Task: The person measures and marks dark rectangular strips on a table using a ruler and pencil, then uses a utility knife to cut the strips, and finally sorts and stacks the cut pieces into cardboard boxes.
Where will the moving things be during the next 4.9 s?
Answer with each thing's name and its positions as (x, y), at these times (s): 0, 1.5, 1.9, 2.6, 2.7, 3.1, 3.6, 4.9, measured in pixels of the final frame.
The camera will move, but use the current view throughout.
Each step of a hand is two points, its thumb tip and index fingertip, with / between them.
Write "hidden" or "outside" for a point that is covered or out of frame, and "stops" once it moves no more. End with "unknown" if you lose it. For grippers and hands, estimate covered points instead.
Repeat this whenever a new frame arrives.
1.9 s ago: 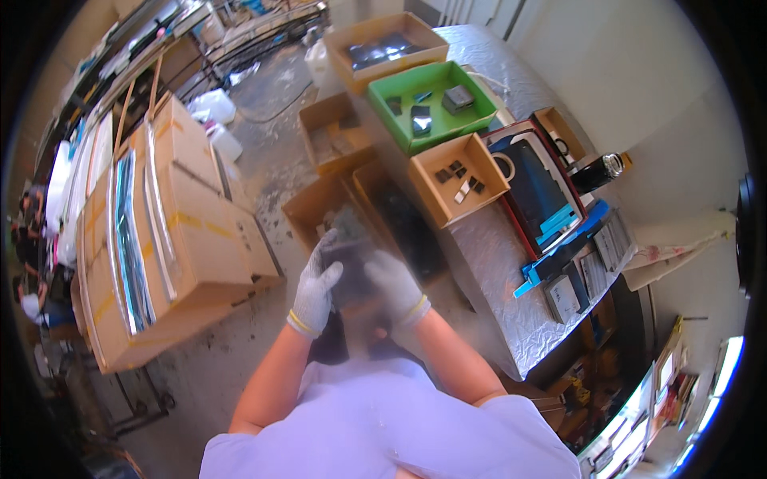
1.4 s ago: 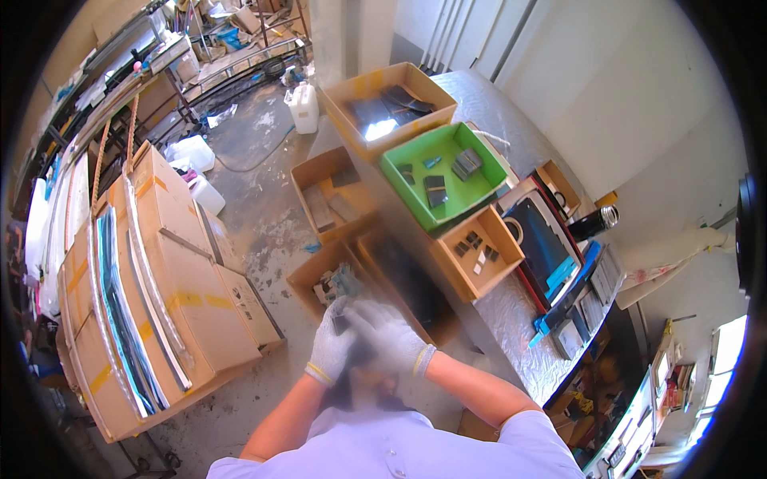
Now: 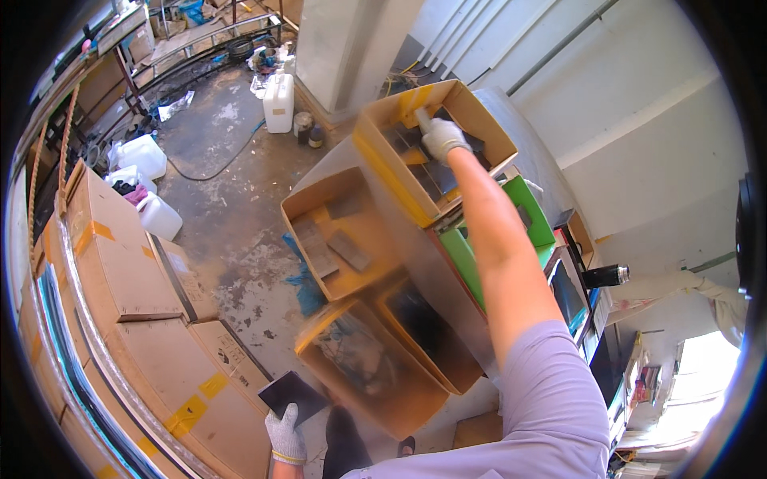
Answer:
stack of dark rectangular sheets: (292, 398) (289, 394) (287, 393) (304, 397) (305, 399) (295, 412) (311, 433) outside
small bundle of dark sheets: hidden hidden hidden (426, 153) (427, 152) (411, 144) (398, 303) outside
left hand: (294, 406)/(287, 393) (290, 401)/(279, 389) (289, 401)/(279, 388) (307, 405)/(298, 391) (307, 408)/(298, 394) (299, 417)/(302, 409) (316, 442)/(311, 430) outside
right hand: (426, 135)/(433, 128) (436, 147)/(441, 129) (458, 137)/(463, 131) (427, 166)/(439, 153) (413, 168)/(429, 151) (415, 154)/(431, 140) (417, 295)/(409, 279) outside

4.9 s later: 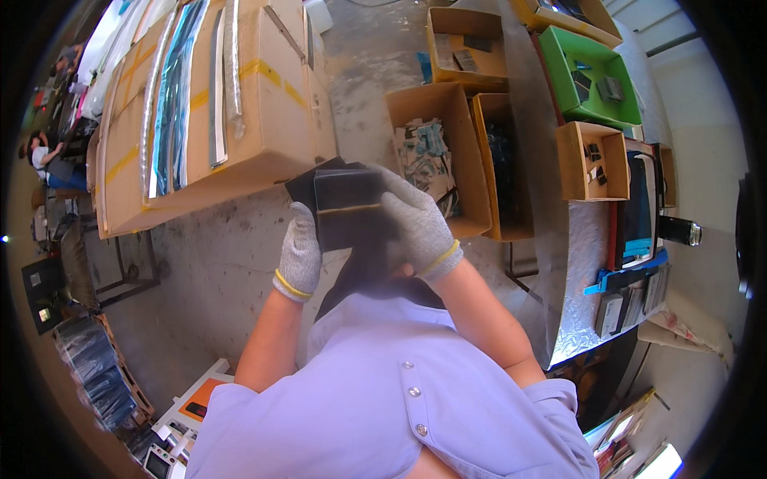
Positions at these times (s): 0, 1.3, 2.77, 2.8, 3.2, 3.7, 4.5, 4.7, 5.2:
stack of dark rectangular sheets: (336, 206) (421, 202) (550, 264) (556, 262) (580, 248) (580, 250) (580, 252) (575, 251) (594, 266)
left hand: (297, 201)/(336, 191) (412, 225)/(403, 187) (538, 262)/(556, 243) (544, 259)/(562, 243) (571, 251)/(587, 234) (576, 252)/(591, 232) (571, 248)/(585, 238) (569, 243)/(584, 235) (586, 271)/(590, 248)
right hand: (386, 197)/(368, 171) (438, 250)/(442, 239) (548, 279)/(563, 270) (554, 276)/(569, 269) (574, 262)/(592, 259) (575, 263)/(593, 262) (575, 265)/(593, 262) (573, 264)/(586, 260) (590, 279)/(592, 270)

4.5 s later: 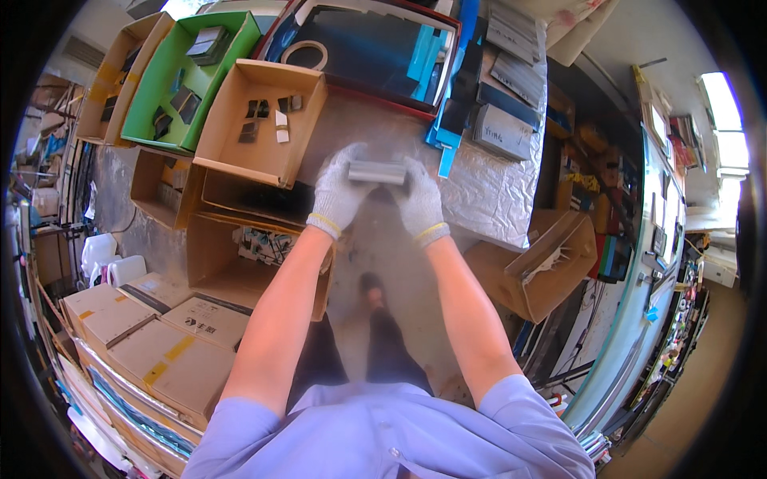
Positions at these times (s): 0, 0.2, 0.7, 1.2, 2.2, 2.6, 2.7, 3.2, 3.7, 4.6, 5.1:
stack of dark rectangular sheets: (378, 174) (378, 177) (378, 203) (344, 231) (265, 278) (282, 309) (269, 321) (219, 340) (203, 316) (206, 274) (98, 114)
left hand: (371, 181)/(363, 157) (365, 179)/(360, 156) (368, 230)/(347, 197) (346, 266)/(327, 238) (257, 316)/(254, 286) (292, 343)/(273, 313) (282, 352)/(261, 319) (243, 356)/(218, 330) (201, 365)/(189, 330) (198, 294)/(198, 287) (92, 130)/(90, 128)
right hand: (393, 187)/(399, 159) (394, 184)/(397, 162) (385, 225)/(383, 201) (357, 261)/(362, 215) (306, 343)/(303, 242) (276, 353)/(248, 289) (258, 363)/(239, 318) (237, 449)/(216, 417) (246, 358)/(221, 293) (294, 282)/(296, 270) (435, 342)/(437, 346)

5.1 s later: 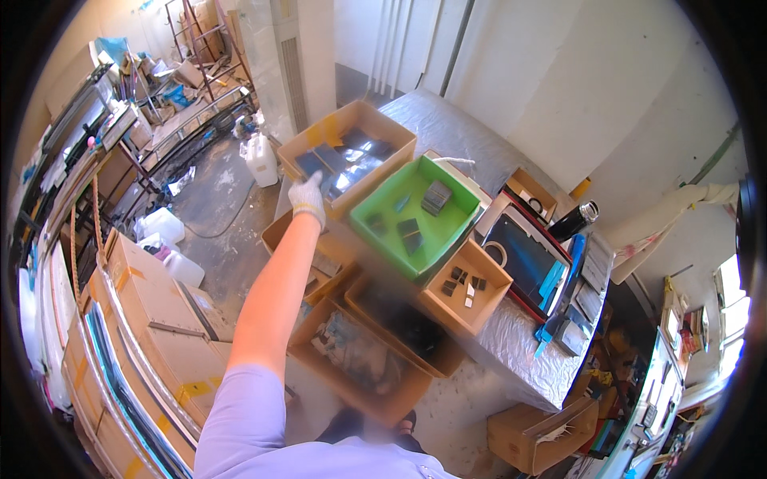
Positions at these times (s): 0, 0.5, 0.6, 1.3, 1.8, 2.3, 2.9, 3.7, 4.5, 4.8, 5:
left hand: (318, 175)/(311, 168) (325, 168)/(317, 163) (326, 162)/(318, 159) (338, 333)/(332, 335) (345, 442)/(330, 444) (346, 442)/(332, 440) (374, 446)/(365, 439) outside outside outside outside
right hand: (469, 466)/(467, 470) (460, 471)/(455, 476) (461, 472)/(455, 478) (464, 448)/(470, 446) (488, 430)/(489, 428) outside outside outside outside unknown

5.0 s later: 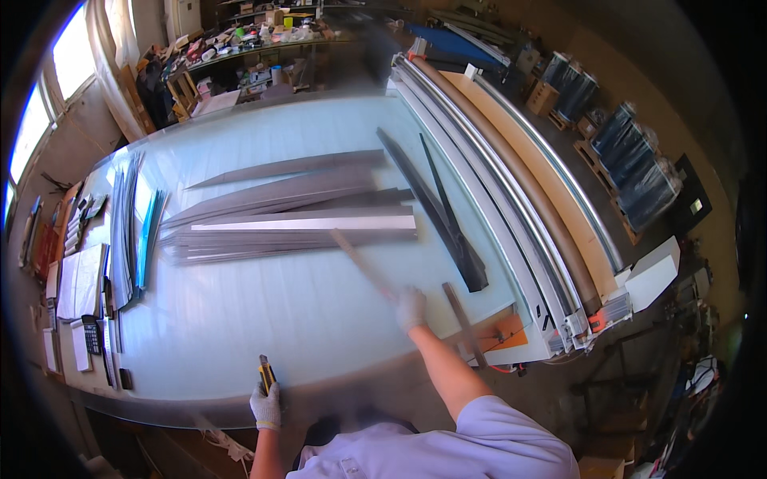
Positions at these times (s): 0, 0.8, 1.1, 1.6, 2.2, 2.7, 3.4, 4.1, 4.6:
yellow utility knife: (266, 375) (124, 373) (109, 365) (113, 370) stops
long steel ruler: (386, 291) (412, 297) (423, 292) (309, 280) (112, 308) stops
red and white pen: (420, 318) (476, 359) (451, 368) (387, 385) (139, 340) stops
left hand: (273, 384)/(274, 390) (137, 370)/(137, 377) (115, 365)/(109, 369) (150, 401)/(144, 401) (156, 401)/(153, 403) (153, 402)/(152, 406) (142, 403)/(145, 415) (143, 403)/(146, 414) unknown
right hand: (389, 297)/(399, 296) (473, 371)/(488, 351) (474, 376)/(488, 357) (378, 386)/(383, 382) (139, 345)/(150, 338) (175, 332)/(181, 329) (248, 336)/(256, 343) stops

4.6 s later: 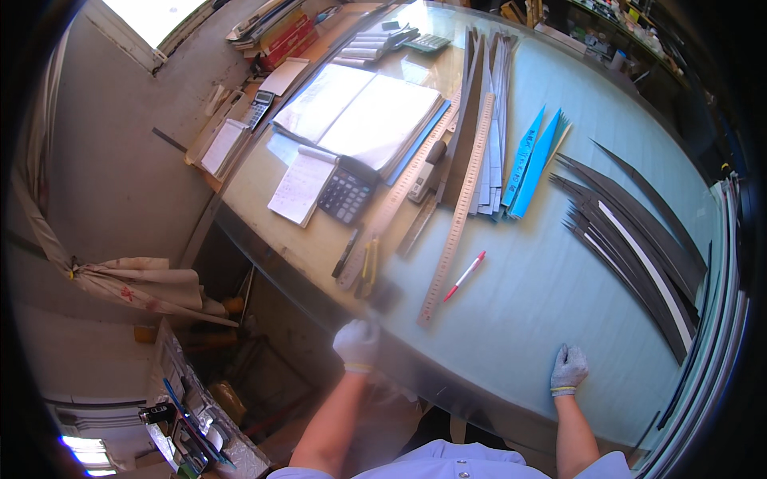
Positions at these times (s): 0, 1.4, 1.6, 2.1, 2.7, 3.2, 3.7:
right hand: (566, 347)/(567, 359) (565, 348)/(567, 359) (564, 348)/(567, 360) (563, 349)/(566, 359) (564, 347)/(566, 357) (546, 353)/(549, 360) (550, 458)/(547, 458)

